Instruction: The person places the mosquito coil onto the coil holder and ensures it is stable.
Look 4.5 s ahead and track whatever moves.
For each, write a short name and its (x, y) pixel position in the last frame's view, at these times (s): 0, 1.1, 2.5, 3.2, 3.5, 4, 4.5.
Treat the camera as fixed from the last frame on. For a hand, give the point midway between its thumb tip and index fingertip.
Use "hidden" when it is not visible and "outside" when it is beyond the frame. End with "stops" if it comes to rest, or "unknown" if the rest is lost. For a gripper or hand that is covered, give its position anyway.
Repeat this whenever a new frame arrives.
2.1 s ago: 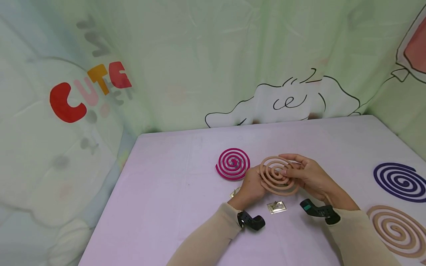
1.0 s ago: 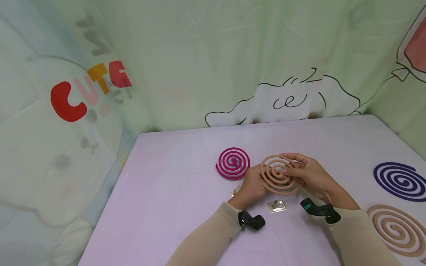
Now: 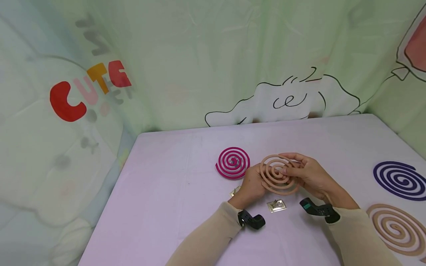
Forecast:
beige mosquito coil: (278, 174) (278, 173) (279, 171) (281, 169) (283, 167) (282, 166) (278, 163)
left hand: (288, 175) (288, 174) (282, 170) (285, 172) (284, 172) (282, 164) (278, 162)

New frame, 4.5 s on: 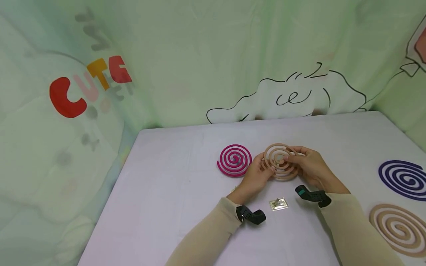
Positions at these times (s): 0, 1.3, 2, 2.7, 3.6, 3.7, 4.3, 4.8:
left hand: (280, 160) (279, 159) (280, 159) (279, 157) (284, 179) (285, 183) (287, 201) (287, 205)
right hand: (292, 153) (294, 148) (300, 147) (322, 139) (335, 155) (333, 160) (312, 175) (304, 182)

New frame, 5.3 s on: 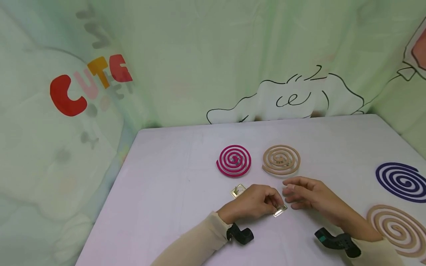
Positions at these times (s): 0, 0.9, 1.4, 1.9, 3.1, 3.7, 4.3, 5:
small metal coil holder: (279, 210) (284, 206) (285, 208) (285, 206) (286, 202) stops
right hand: (295, 185) (292, 198) (292, 198) (291, 197) stops

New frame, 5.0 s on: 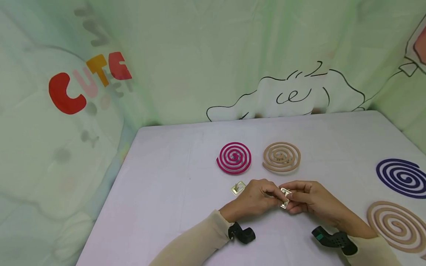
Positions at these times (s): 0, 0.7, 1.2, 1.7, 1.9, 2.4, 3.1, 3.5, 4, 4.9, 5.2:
left hand: (294, 202) (293, 203) (293, 201) (291, 196) (289, 194) stops

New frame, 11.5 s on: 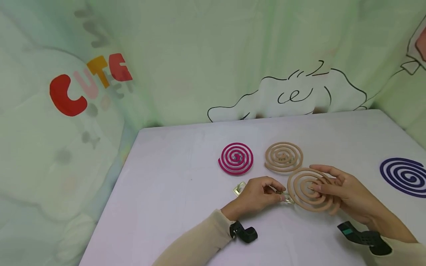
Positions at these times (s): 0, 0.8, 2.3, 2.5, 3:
beige mosquito coil: (311, 190) (298, 192) (285, 192) stops
right hand: (323, 175) (308, 179) (293, 180) stops

